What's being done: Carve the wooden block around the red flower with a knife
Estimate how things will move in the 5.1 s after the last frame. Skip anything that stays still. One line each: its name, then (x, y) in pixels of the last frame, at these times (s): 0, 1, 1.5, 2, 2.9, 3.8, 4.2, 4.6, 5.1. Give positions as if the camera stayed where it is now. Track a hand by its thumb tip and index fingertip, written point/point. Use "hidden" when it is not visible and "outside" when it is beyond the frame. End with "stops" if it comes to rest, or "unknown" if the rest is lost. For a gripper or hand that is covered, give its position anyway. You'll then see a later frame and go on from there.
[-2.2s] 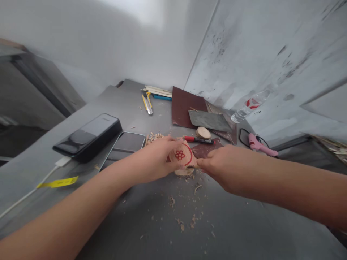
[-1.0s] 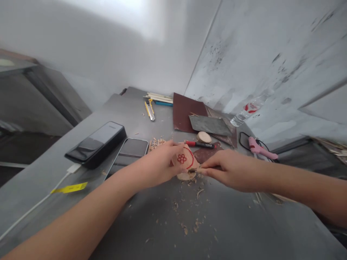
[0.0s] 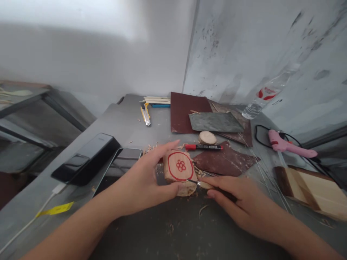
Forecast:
wooden block with red flower: (179, 167) (167, 199) (165, 206) (170, 185) (187, 171) (180, 169) stops
wooden-handled carving knife: (210, 188) (210, 221) hidden hidden (213, 178) (211, 147) (214, 148) (213, 152) (214, 154)
left hand: (183, 184)/(180, 142) (174, 155)/(183, 164) (173, 148)/(182, 172) (159, 146)/(168, 158) (184, 170)/(186, 159) (181, 175)/(182, 157) (181, 175)/(182, 156) (183, 178)/(190, 166) (182, 176)/(188, 160)
right hand: (209, 190)/(196, 186) (208, 222)/(183, 214) unknown

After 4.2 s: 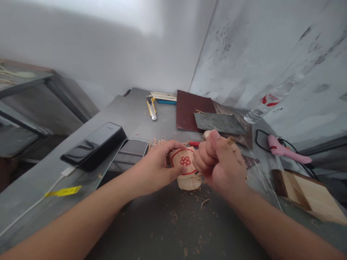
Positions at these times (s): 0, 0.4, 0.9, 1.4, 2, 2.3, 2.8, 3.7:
wooden-handled carving knife: (229, 142) (229, 146) (230, 148) (228, 148) (230, 159) (209, 151) (231, 144) (219, 135)
left hand: (188, 168)/(189, 152) (189, 171)/(196, 161) (188, 169)/(194, 156) (188, 170)/(195, 159) (190, 170)/(196, 156) (191, 169)/(195, 163) (189, 170)/(192, 153) (191, 168)/(195, 155)
right hand: (215, 127)/(220, 162) (220, 131)/(221, 166) (218, 131)/(219, 167) (210, 141)/(219, 170) (210, 146)/(218, 174) (194, 144)/(205, 170) (216, 135)/(224, 162) (207, 127)/(213, 153)

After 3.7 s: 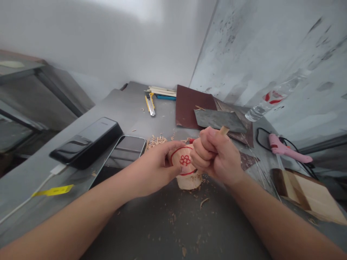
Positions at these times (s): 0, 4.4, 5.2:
wooden-handled carving knife: (222, 133) (212, 175) (212, 176)
right hand: (210, 124)/(215, 151) (241, 188)/(223, 188) (216, 179)/(227, 194)

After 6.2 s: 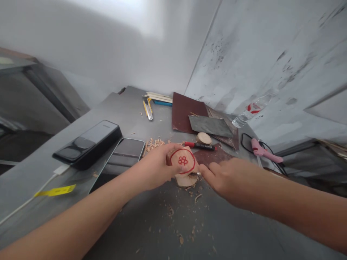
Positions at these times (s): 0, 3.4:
wooden-handled carving knife: (199, 173) (211, 156)
right hand: (221, 177)/(206, 177) (204, 160)/(209, 171)

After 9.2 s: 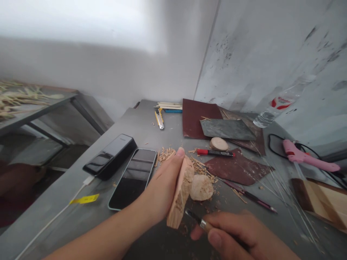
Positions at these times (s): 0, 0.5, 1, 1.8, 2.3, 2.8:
wooden block with red flower: (181, 193) (182, 199) (183, 186) (186, 176) (188, 176) (187, 172)
wooden-handled carving knife: hidden hidden hidden (219, 204) (234, 199) (243, 163)
left hand: (189, 147)/(190, 178) (190, 151)/(192, 186) (190, 162)/(191, 165) (181, 160)/(198, 156) (193, 155)/(200, 157) (193, 151)/(195, 155)

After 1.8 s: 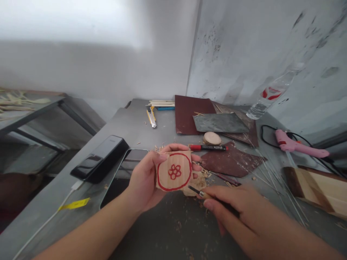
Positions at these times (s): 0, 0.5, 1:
wooden-handled carving knife: (210, 198) (223, 191) (231, 155)
left hand: (169, 156)/(187, 151) (181, 151)/(191, 152) (183, 147)/(187, 150)
right hand: (205, 199)/(213, 222) (217, 206)/(212, 196) (228, 150)/(241, 138)

